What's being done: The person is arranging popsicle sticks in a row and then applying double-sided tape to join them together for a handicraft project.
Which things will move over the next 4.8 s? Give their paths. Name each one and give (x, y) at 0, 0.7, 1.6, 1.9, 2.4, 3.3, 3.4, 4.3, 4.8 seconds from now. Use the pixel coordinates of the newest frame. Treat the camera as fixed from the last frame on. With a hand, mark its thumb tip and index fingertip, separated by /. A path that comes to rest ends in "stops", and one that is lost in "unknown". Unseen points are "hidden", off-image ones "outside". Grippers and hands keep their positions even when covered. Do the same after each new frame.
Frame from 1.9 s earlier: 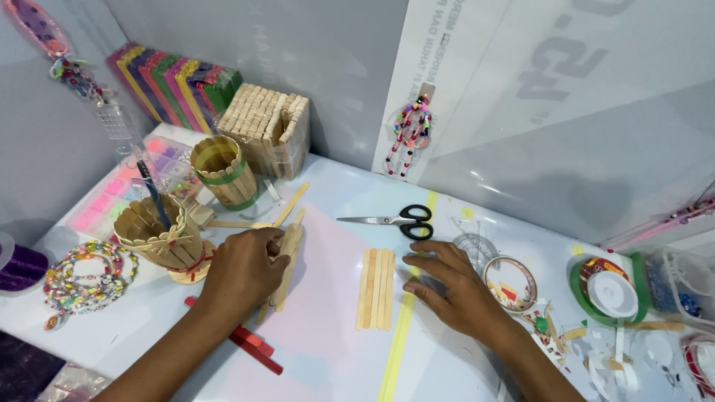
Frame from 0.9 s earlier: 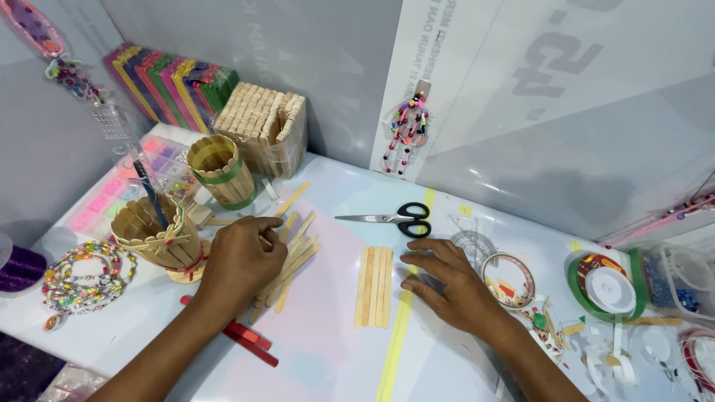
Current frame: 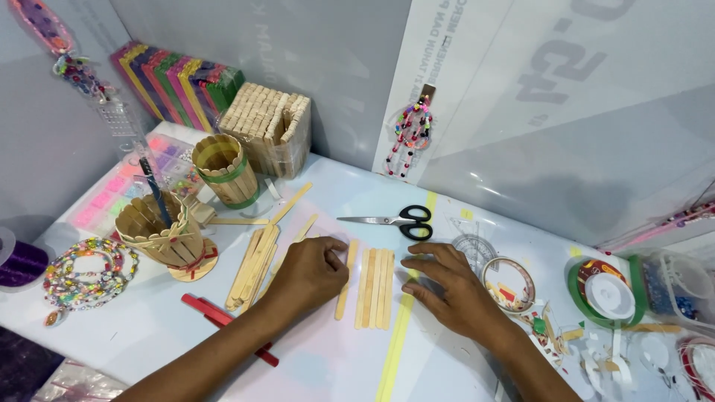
plain wooden popsicle stick: (346, 280) (348, 284) (357, 287) (357, 288) (356, 289) (357, 288) (356, 288) (336, 254) (362, 250)
left hand: (335, 266)/(345, 251) (345, 302)/(355, 256) (356, 308)/(368, 268) (357, 309)/(369, 263) (359, 309)/(359, 264) (358, 310)/(365, 237) (355, 310)/(363, 238) (337, 268)/(335, 235) (347, 262)/(351, 234)
right hand: (407, 289)/(402, 262) (379, 310)/(380, 266) (378, 316)/(376, 269) (376, 317)/(375, 270) (380, 316)/(378, 272) (382, 316)/(381, 268) (383, 315)/(381, 268) (387, 312)/(385, 269) (395, 292)/(394, 261)

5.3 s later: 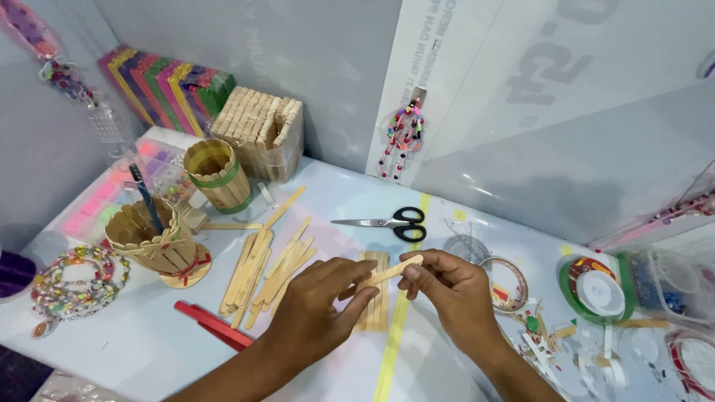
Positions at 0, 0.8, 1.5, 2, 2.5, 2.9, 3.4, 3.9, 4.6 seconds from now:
plain wooden popsicle stick: (383, 275) (381, 316) (381, 328) (386, 330) (383, 334) (353, 295) (339, 289) (340, 288) (352, 288)
left hand: (373, 290)/(376, 268) (326, 286)/(323, 262) (390, 315)/(388, 323) (396, 317)/(391, 329) (389, 316)/(389, 297) (353, 279)/(349, 266) (337, 276)/(345, 250) (337, 298)/(349, 266) (351, 303)/(355, 264)
right hand: (408, 270)/(400, 259) (401, 271)/(393, 268) (415, 275)/(409, 286) (406, 287)/(402, 287) (454, 251)/(443, 254) (434, 277)/(428, 272) (407, 295)/(406, 281) (381, 302)/(379, 263) (368, 321)/(366, 273)

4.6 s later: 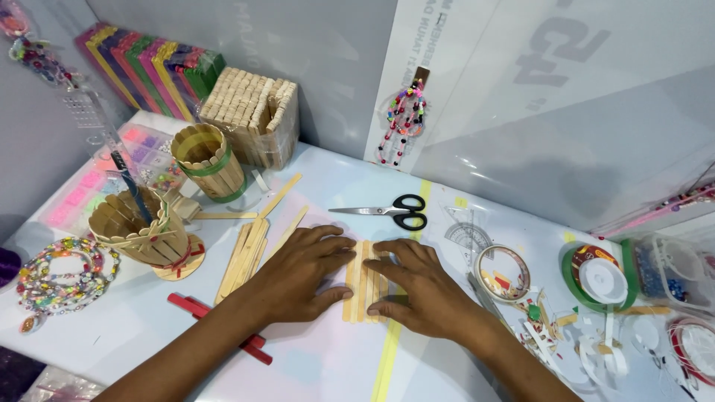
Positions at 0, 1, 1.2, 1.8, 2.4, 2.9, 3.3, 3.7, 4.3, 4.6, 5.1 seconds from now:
plain wooden popsicle stick: hidden (323, 277) (331, 279) (342, 280) stops
left hand: (352, 296)/(355, 256) (322, 285)/(330, 256) (333, 287)/(334, 257) (344, 291)/(344, 258) (343, 288)/(344, 255) (348, 295)/(356, 255) (350, 297)/(356, 258) (331, 267)/(345, 241) (279, 265)/(270, 276) (268, 265)/(263, 275) (270, 262)/(274, 251)
right hand: (369, 314)/(366, 265) (380, 304)/(375, 262) (378, 305)/(373, 261) (377, 307)/(372, 263) (377, 308)/(372, 264) (376, 308)/(372, 263) (376, 308)/(372, 264) (386, 296)/(382, 257) (400, 278)/(390, 249) stops

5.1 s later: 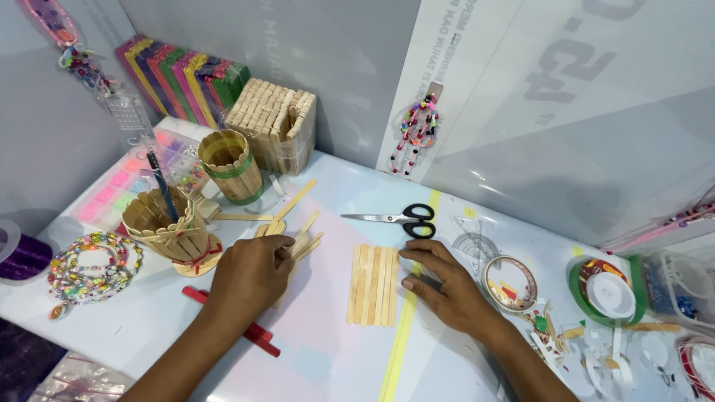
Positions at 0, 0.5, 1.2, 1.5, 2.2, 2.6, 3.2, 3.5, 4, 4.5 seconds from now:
plain wooden popsicle stick: (292, 268) (319, 262) (341, 284) (344, 284) stops
plain wooden popsicle stick: hidden hidden hidden hidden hidden hidden hidden hidden (302, 251) (322, 271)
left hand: (282, 261)/(286, 251) (309, 262)/(315, 234) (338, 289)/(343, 248) (342, 293)/(344, 249) (346, 301)/(350, 251) (349, 298)/(352, 249) (300, 263)/(291, 258) (292, 261)/(278, 276) (297, 249)/(300, 253) (318, 268)/(331, 245)
right hand: (407, 282)/(398, 255) (406, 282)/(397, 254) (397, 296)/(394, 256) (385, 313)/(385, 261) (384, 313)/(384, 262) (384, 311)/(384, 263) (400, 289)/(394, 255) stops

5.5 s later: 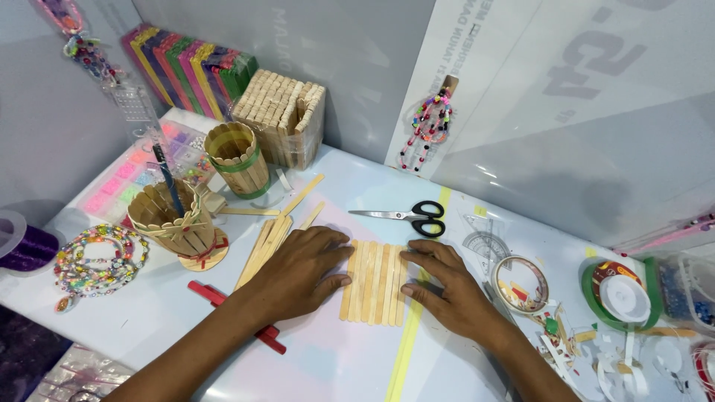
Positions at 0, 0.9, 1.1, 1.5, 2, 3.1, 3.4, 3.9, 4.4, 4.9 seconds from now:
left hand: (347, 282)/(352, 252) (353, 299)/(358, 253) (355, 303)/(358, 254) (359, 302)/(362, 251) (395, 311)/(399, 252) (429, 348)/(412, 275) (430, 348)/(412, 275) (436, 355)/(416, 275) (375, 325)/(367, 262) (369, 324)/(355, 262)
right hand: (406, 290)/(402, 255) (398, 302)/(396, 259) (397, 306)/(397, 258) (398, 309)/(398, 261) (416, 308)/(415, 263) (451, 340)/(452, 293) (447, 340)/(448, 294) (426, 338)/(423, 294) (419, 343)/(414, 297) (417, 346)/(412, 299)

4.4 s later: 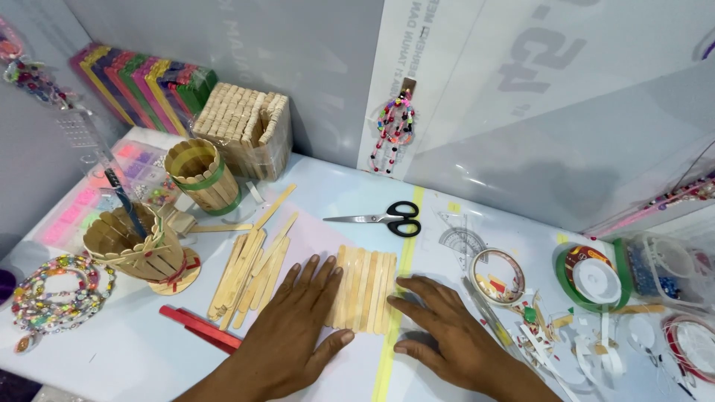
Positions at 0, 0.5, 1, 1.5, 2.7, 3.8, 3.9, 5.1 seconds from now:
plain wooden popsicle stick: hidden hidden hidden hidden (273, 246) (369, 230) (375, 228) (367, 239)
left hand: (352, 332)/(340, 269) (347, 331)/(329, 270) (348, 333)/(330, 271) (321, 306)/(312, 259) (259, 257)/(257, 264) (353, 222)/(357, 223) (349, 217)/(352, 215) (328, 232)/(335, 228)
right hand: (399, 346)/(390, 300) (396, 348)/(388, 302) (395, 349)/(388, 302) (408, 344)/(402, 297) (425, 308)/(421, 285) (391, 232)/(382, 231) (401, 229)/(393, 230) (404, 241)/(397, 238)

